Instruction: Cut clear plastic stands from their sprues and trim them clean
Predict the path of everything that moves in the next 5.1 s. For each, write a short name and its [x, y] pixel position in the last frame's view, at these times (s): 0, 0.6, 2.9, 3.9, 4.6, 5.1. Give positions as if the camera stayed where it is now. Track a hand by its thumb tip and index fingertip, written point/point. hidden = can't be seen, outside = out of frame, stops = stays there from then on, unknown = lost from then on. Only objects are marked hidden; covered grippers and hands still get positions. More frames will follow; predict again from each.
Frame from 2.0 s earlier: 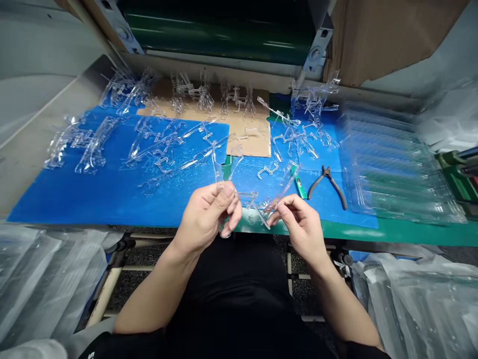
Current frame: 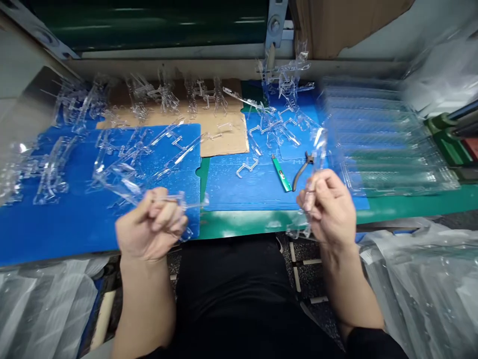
clear plastic stand with branching sprue: [149, 199] [180, 194] hidden hidden hidden hidden
clear plastic stand: [312, 184] [304, 193] hidden hidden hidden hidden
pair of clear stands on a sprue: [173, 148] [173, 148] [173, 148] [173, 148] [173, 148] [183, 146]
left hand: [155, 187]/[150, 214] [195, 187]/[184, 208] [121, 103]/[103, 88] [170, 111]/[164, 94] outside [179, 133]/[179, 133]
right hand: [312, 179]/[309, 193] [307, 185]/[303, 199] [240, 167]/[241, 159] [252, 178]/[248, 176] [254, 183]/[250, 181] [265, 187]/[264, 183]

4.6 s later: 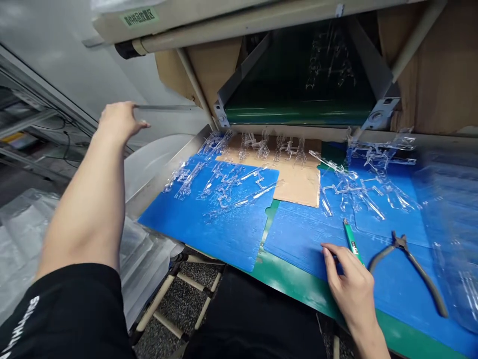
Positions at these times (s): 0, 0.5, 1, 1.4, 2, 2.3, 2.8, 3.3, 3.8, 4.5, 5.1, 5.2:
dark-handled cutting pliers: [401, 253] [401, 253] [396, 249] [404, 253] [406, 271] [407, 267] [414, 272] [430, 305] [350, 244] [318, 242] [340, 260] [356, 297]
pair of clear stands on a sprue: [254, 185] [261, 186] [294, 179] [321, 197] outside outside stops
clear plastic stand: hidden hidden hidden hidden hidden hidden [333, 51] [306, 93] [248, 237] [260, 236] [266, 255] [270, 253]
clear plastic stand: hidden hidden hidden hidden hidden hidden [371, 52] [358, 96] [286, 237] [302, 247] [304, 272] [306, 267]
clear zigzag sprue runner: hidden hidden hidden hidden hidden hidden [349, 54] [332, 89] [266, 240] [279, 239] [286, 263] [288, 257]
left hand: [159, 101]/[146, 102] [266, 180]/[266, 180] [295, 183]/[287, 185] [323, 192]/[318, 198] outside outside [327, 83]/[320, 85] [315, 99]/[301, 111] [249, 249]/[243, 257] [261, 246]/[254, 253] [269, 260]/[261, 262] [272, 253]/[265, 259]
right hand: [325, 251]/[321, 247] [336, 260]/[335, 255] [366, 263]/[410, 257] [404, 277]/[418, 272] [399, 297]/[434, 289] [402, 300]/[435, 291] [405, 296]/[434, 290] [400, 293]/[416, 283] [345, 250]/[351, 245] [295, 251]/[304, 249] [321, 272]/[328, 269] [325, 300]/[322, 297]

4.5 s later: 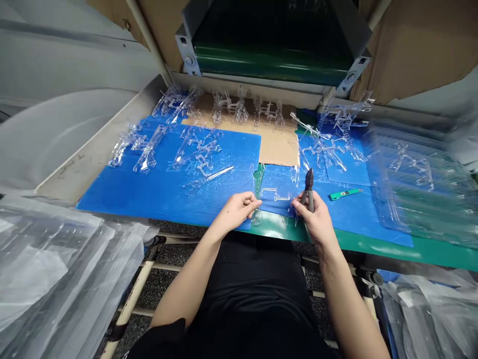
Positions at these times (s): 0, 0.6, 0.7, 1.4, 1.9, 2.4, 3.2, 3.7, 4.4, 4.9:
dark-handled cutting pliers: [309, 190] [328, 199] [344, 216] [297, 230] [295, 229] [298, 228] [294, 219] [287, 221] [346, 254] [312, 234]
clear plastic stand: [258, 194] [267, 209] [269, 208] [281, 212] [280, 213] [281, 214] [267, 191] stops
clear plastic stand: [296, 197] [302, 215] [303, 211] [326, 213] [325, 214] [327, 217] [314, 202] [314, 202] [318, 207] [302, 204]
clear zigzag sprue runner: [276, 194] [286, 211] [287, 207] [304, 212] [303, 215] [304, 215] [298, 198] [298, 198] [299, 200] [322, 208]
tangled clear plastic sprue scrap: [205, 170] [205, 170] [205, 170] [205, 170] [205, 170] [205, 170] [207, 169] [51, 88] hidden hidden
left hand: [264, 200]/[255, 210] [275, 210]/[263, 216] [275, 204]/[266, 213] [286, 210]/[280, 220] [284, 213]/[278, 222] [286, 212]/[279, 222] [215, 181]/[204, 176] [103, 124]/[69, 111] [308, 195]/[312, 197] [313, 205]/[299, 215]
right hand: [294, 200]/[298, 198] [317, 210]/[320, 208] [326, 226]/[320, 227] [292, 249]/[284, 250] [291, 248]/[281, 246] [292, 246]/[285, 248] [289, 227]/[285, 239] [279, 230]/[276, 238] [330, 265]/[320, 265] [305, 245]/[298, 251]

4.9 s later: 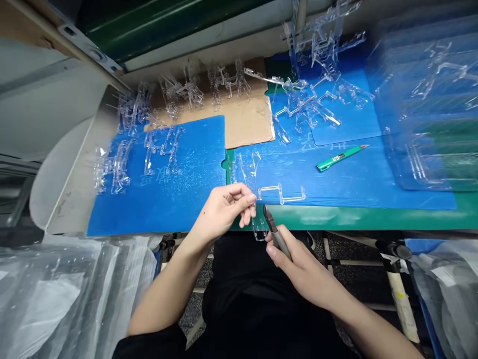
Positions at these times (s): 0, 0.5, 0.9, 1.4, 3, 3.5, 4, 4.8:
dark-handled cutting pliers: [273, 229] [281, 230] [285, 226] [286, 226] [285, 167] [275, 162] stops
green utility knife: [341, 158] [341, 158] [341, 158] [341, 158] [341, 158] [331, 157] [339, 152] [242, 244]
clear plastic stand: [234, 172] [234, 172] [234, 172] [234, 172] [234, 172] [230, 182] [195, 223] [192, 239]
clear plastic stand: [255, 195] [268, 201] [273, 200] [273, 202] [265, 186] stops
clear zigzag sprue runner: [282, 194] [295, 207] [300, 201] [300, 204] hidden hidden hidden hidden
left hand: [262, 195]/[254, 208] [279, 206]/[267, 218] [282, 200]/[272, 213] [281, 200]/[272, 214] [7, 127]/outside [231, 166]/[226, 170] [194, 229]/[204, 221] [197, 242]/[207, 241]
right hand: [267, 244]/[268, 247] [275, 246]/[274, 249] [280, 240]/[278, 248] [282, 242]/[278, 249] [284, 179]/[297, 167] [338, 149]/[361, 145] [323, 166]/[320, 155] [240, 252]/[223, 231]

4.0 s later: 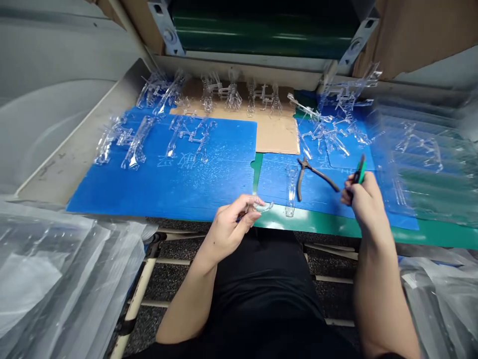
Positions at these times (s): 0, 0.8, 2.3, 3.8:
green utility knife: [358, 175] [292, 231] [290, 244] [304, 237]
clear plastic stand: [255, 207] [250, 224] [269, 242] [238, 215]
left hand: [259, 212]/[264, 207] [262, 224]/[269, 225] [272, 241]/[275, 254] [233, 200]/[229, 187]
right hand: [348, 182]/[343, 174] [298, 237]/[287, 217] [293, 252]/[281, 238] [280, 235]/[279, 229]

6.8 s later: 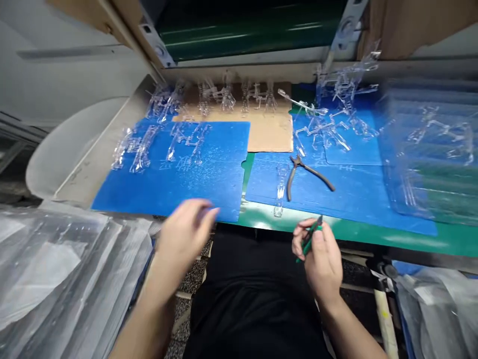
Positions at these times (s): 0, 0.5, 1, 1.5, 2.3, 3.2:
green utility knife: [310, 237] [328, 237] [248, 232] [248, 246] [261, 215] [244, 254]
clear plastic stand: [281, 190] [260, 177] [213, 232] [210, 235] [224, 237] [231, 250]
left hand: [238, 196]/[233, 197] [264, 177]/[265, 175] [217, 235]/[223, 230] [218, 244]/[225, 235] [225, 240]/[235, 239] [223, 253]/[234, 263]
right hand: [312, 229]/[297, 225] [323, 236]/[311, 226] [250, 241]/[243, 230] [251, 252]/[241, 239] [261, 221]/[253, 212] [254, 258]/[236, 243]

